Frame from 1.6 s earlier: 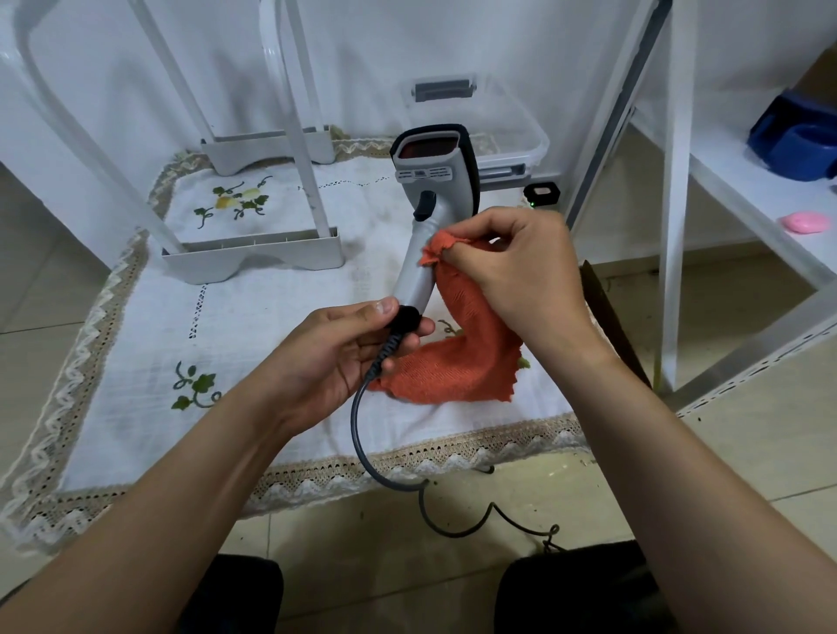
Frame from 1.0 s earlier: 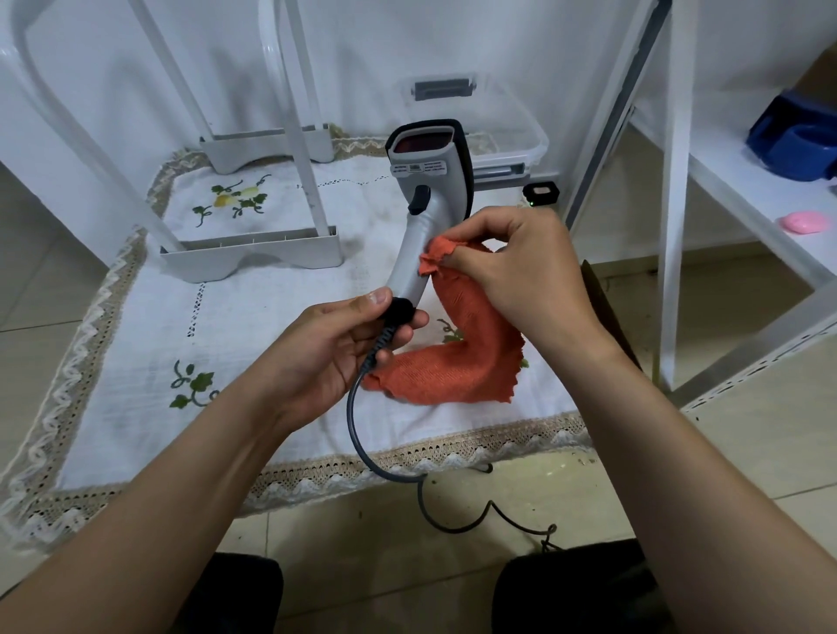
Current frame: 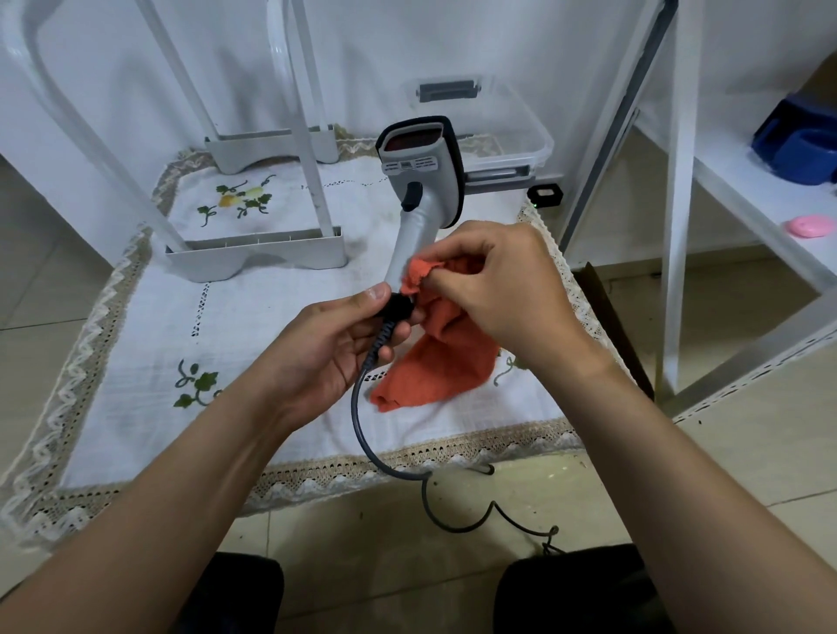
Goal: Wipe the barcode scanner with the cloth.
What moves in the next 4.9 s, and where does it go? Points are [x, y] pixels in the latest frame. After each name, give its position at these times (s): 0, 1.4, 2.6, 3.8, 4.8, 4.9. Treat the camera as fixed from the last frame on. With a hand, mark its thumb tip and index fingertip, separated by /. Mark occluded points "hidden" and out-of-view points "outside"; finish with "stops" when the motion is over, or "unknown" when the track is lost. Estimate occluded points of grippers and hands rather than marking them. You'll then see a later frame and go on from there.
gray and black corded barcode scanner: [421, 209] [436, 196] [431, 192] [423, 183] stops
orange cleaning cloth: [442, 346] [462, 291] [450, 305] [448, 317] stops
left hand: [384, 292]/[412, 303] [393, 276]/[429, 293] [406, 269]/[429, 289] [392, 263]/[424, 283] stops
right hand: [422, 277]/[415, 267] [475, 212]/[480, 194] [450, 216]/[450, 209] [445, 229]/[441, 218] stops

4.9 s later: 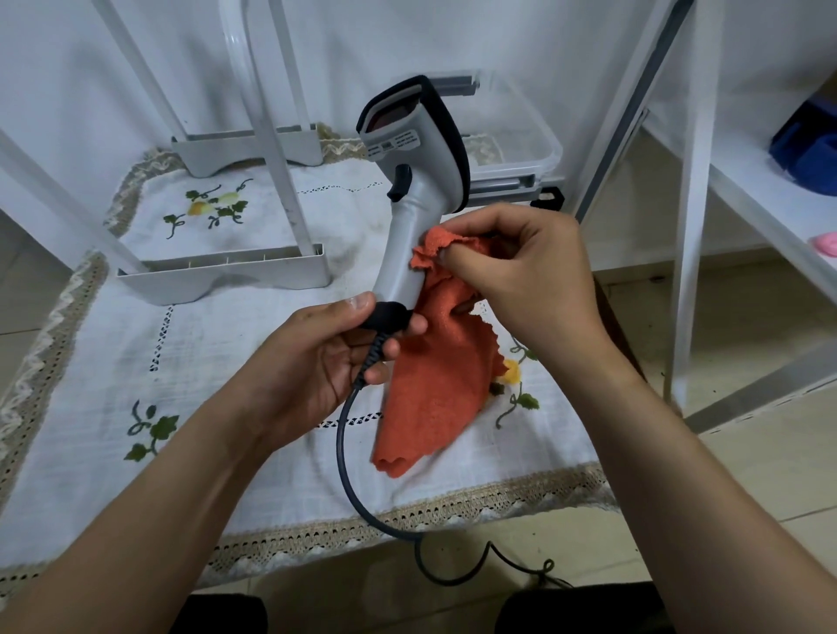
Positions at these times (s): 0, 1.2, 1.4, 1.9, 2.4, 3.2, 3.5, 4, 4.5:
gray and black corded barcode scanner: [417, 199] [410, 197] [410, 197] [407, 200] [426, 206] [400, 208] [394, 206] [398, 201] [424, 208]
orange cleaning cloth: [441, 356] [442, 366] [443, 363] [444, 378] [455, 299] [437, 365] [438, 372] [441, 353] [447, 336]
left hand: [376, 304]/[414, 313] [369, 297]/[409, 308] [368, 294]/[408, 312] [369, 298]/[405, 308] [386, 315]/[414, 326] [373, 315]/[399, 326] [372, 311]/[395, 319] [375, 322]/[393, 312] [410, 363]/[408, 306]
right hand: [441, 252]/[438, 241] [428, 275]/[421, 263] [433, 268]/[424, 258] [417, 287]/[413, 278] [485, 207]/[492, 195] [417, 271]/[408, 263] [406, 292]/[395, 284] [424, 260]/[422, 253] [462, 228]/[453, 215]

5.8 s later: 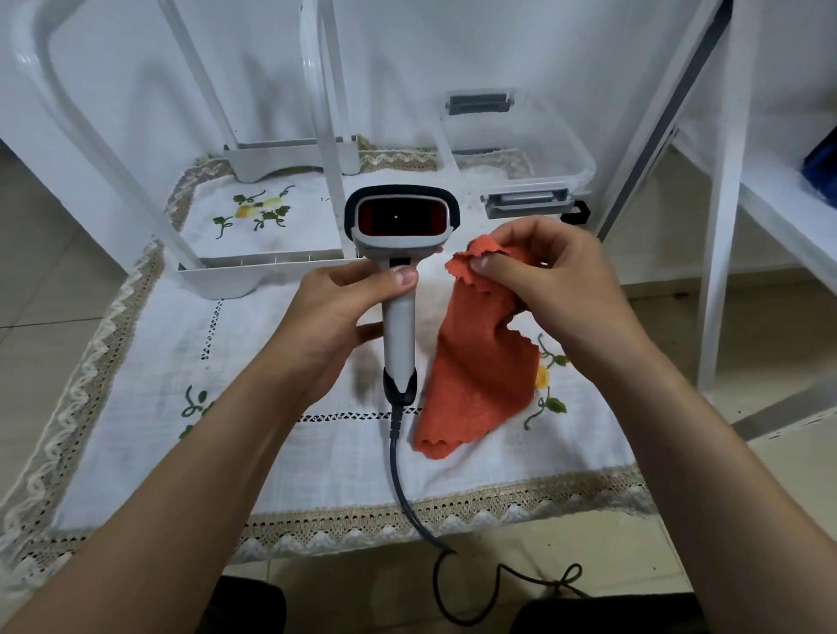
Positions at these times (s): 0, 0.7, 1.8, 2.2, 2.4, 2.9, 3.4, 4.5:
gray and black corded barcode scanner: [399, 272] [395, 259] [386, 260] [394, 267] [397, 269] [402, 272] [407, 277] [409, 278]
orange cleaning cloth: [475, 353] [472, 340] [484, 308] [484, 318] [484, 320] [484, 326] stops
left hand: [417, 275]/[422, 271] [407, 258]/[414, 268] [412, 261]/[401, 280] [426, 269]/[409, 277] [432, 273]/[414, 283] [440, 277]/[420, 287] [442, 279]/[430, 281] [446, 287]/[429, 299]
right hand: [477, 262]/[482, 254] [496, 231]/[486, 244] [477, 211]/[464, 200] [461, 216]/[450, 200] [461, 218]/[451, 203] [458, 223]/[448, 214] [457, 239]/[443, 230] [460, 245]/[447, 235]

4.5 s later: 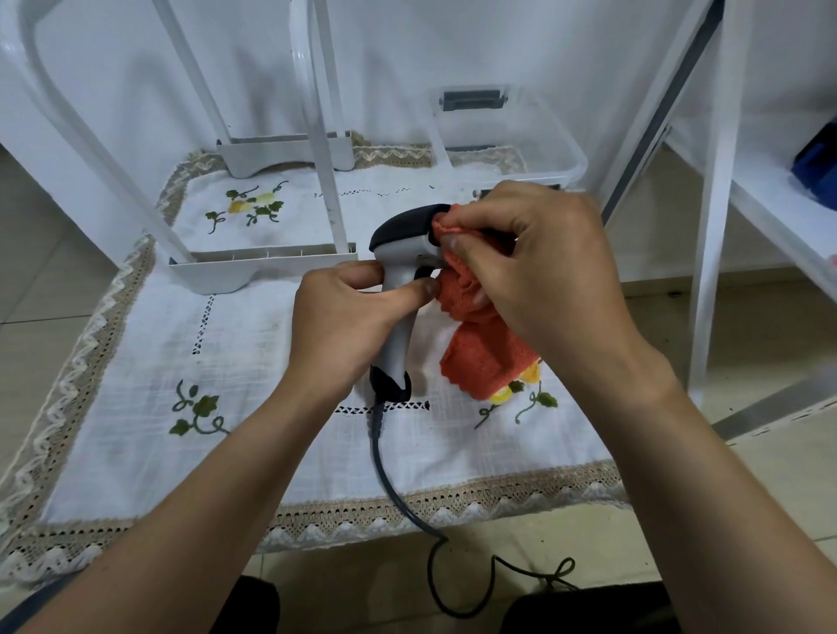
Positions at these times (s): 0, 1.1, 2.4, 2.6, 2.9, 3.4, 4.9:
left hand: [437, 281]/[420, 293] [432, 281]/[417, 275] [425, 278]/[407, 269] stops
right hand: [451, 238]/[437, 228] [458, 245]/[445, 234] [473, 238]/[460, 227] [470, 243]/[457, 234] [474, 239]/[461, 234] [476, 241]/[463, 239] [452, 243]/[437, 236]

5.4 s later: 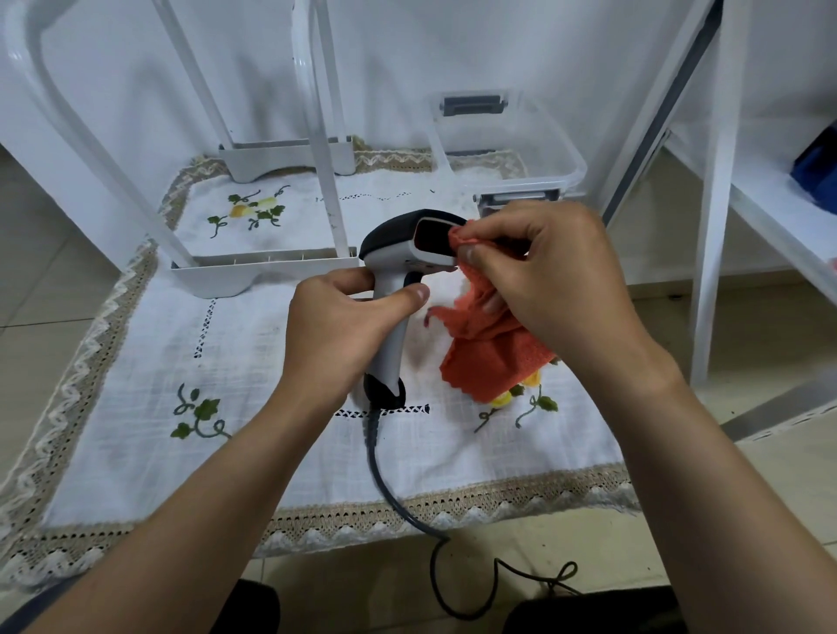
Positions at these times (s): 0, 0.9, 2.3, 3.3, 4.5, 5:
orange cleaning cloth: [487, 329] [476, 315] [471, 322] [473, 326] [501, 323] [501, 344]
right hand: [470, 244]/[457, 235] [461, 217]/[440, 198] [450, 226]/[444, 229] [442, 229]/[437, 229] [522, 221]/[509, 212] [485, 303]/[490, 314]

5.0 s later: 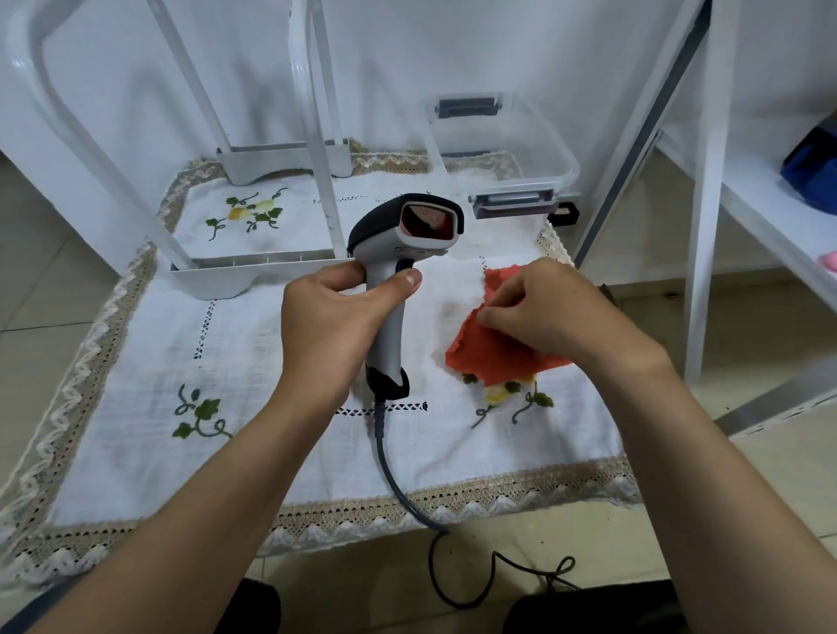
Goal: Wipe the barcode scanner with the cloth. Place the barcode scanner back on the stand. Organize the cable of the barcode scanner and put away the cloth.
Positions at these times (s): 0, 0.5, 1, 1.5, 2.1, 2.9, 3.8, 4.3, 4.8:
gray and black corded barcode scanner: [385, 264] [394, 255] [456, 64] outside outside outside outside outside outside
orange cleaning cloth: [497, 342] [517, 330] stops
left hand: [415, 270]/[400, 273] [426, 261]/[412, 252] [450, 67]/[458, 54] outside outside outside outside outside outside
right hand: [482, 302]/[486, 313] [417, 304]/[412, 273] [448, 147]/[444, 109] outside outside outside outside outside outside

